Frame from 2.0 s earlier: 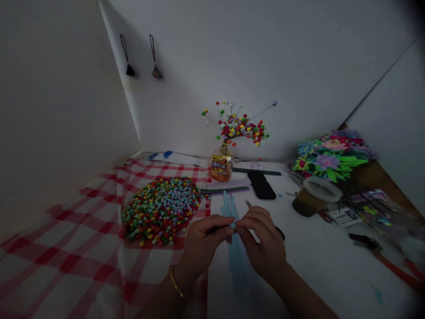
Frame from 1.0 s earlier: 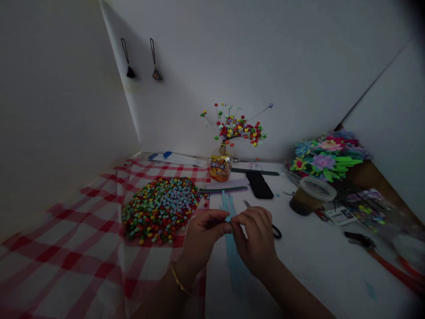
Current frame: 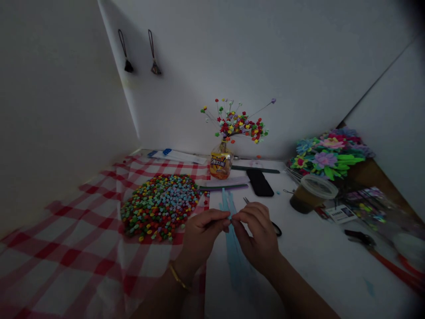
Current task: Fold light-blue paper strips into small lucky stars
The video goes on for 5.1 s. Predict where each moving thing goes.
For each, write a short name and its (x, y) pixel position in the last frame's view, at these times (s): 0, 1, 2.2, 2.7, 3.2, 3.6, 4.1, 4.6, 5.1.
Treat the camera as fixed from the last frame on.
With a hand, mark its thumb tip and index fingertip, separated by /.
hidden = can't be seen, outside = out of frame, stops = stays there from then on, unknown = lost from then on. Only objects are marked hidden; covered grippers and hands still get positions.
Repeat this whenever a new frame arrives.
left hand: (228, 221)/(231, 215) (229, 222)/(228, 215) (229, 222)/(228, 214) (231, 226)/(233, 225) (228, 221)/(227, 216) (229, 224)/(231, 221) (231, 225)/(231, 220) (229, 222)/(227, 217) (231, 226)/(229, 223)

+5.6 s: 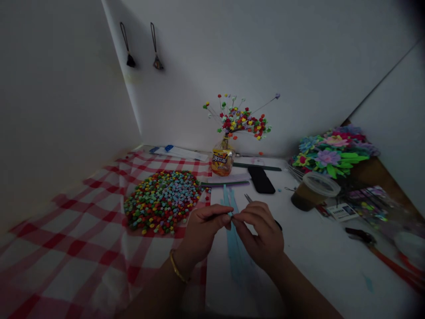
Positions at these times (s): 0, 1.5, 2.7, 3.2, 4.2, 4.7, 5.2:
pale lavender-blue paper strip: hidden hidden hidden hidden (246, 233) (251, 220) (229, 223)
left hand: (231, 218)/(231, 210) (231, 220)/(230, 214) (231, 220)/(232, 212) (210, 200)/(205, 196) (212, 196)/(213, 195) (223, 201)/(224, 202) (229, 210)/(229, 212)
right hand: (237, 219)/(234, 219) (237, 220)/(234, 220) (236, 219)/(233, 221) (235, 213)/(240, 216) (239, 211)/(242, 222) (239, 202)/(242, 216) (224, 217)/(224, 233)

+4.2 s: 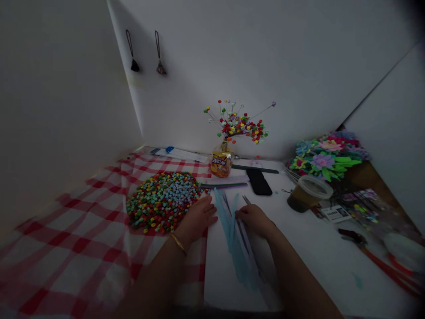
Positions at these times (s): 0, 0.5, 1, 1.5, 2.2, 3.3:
pale lavender-blue paper strip: (243, 233) (248, 220) (227, 222) (223, 218) (217, 220) (224, 214)
left hand: (211, 197)/(212, 196) (222, 202)/(223, 203) (227, 210)/(227, 212) (226, 215)/(225, 220) (223, 207)/(227, 210) (227, 209)/(229, 219)
right hand: (237, 212)/(240, 223) (237, 203)/(240, 216) (223, 217)/(223, 232) (235, 208)/(229, 202) (227, 216)/(222, 221) (230, 217)/(229, 213)

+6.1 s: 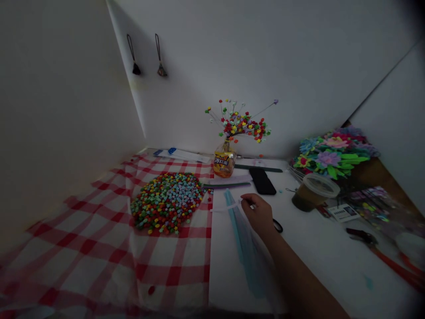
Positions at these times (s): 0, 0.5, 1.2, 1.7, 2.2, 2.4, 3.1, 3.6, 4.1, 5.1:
pale lavender-blue paper strip: (229, 207) (231, 207) (240, 204) (237, 207) (234, 205) (236, 205) (239, 208) (238, 212) stops
right hand: (244, 201)/(240, 199) (245, 200)/(242, 198) (245, 201)/(242, 201) (240, 208)/(238, 208) (238, 208)/(237, 208) (241, 207)/(241, 209) (244, 206)/(246, 209) (242, 210)/(245, 213) (243, 206)/(244, 210) (236, 218)/(239, 224)

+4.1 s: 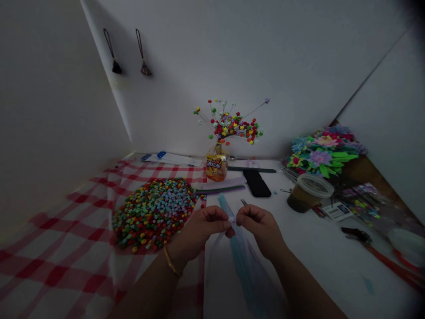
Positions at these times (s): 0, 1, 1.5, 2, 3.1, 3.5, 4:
right hand: (238, 214)/(239, 218) (231, 227)/(235, 235) (232, 217)/(231, 218) (229, 218)/(230, 221) (231, 219)/(233, 224) (230, 220)/(232, 225) (232, 220)/(234, 222)

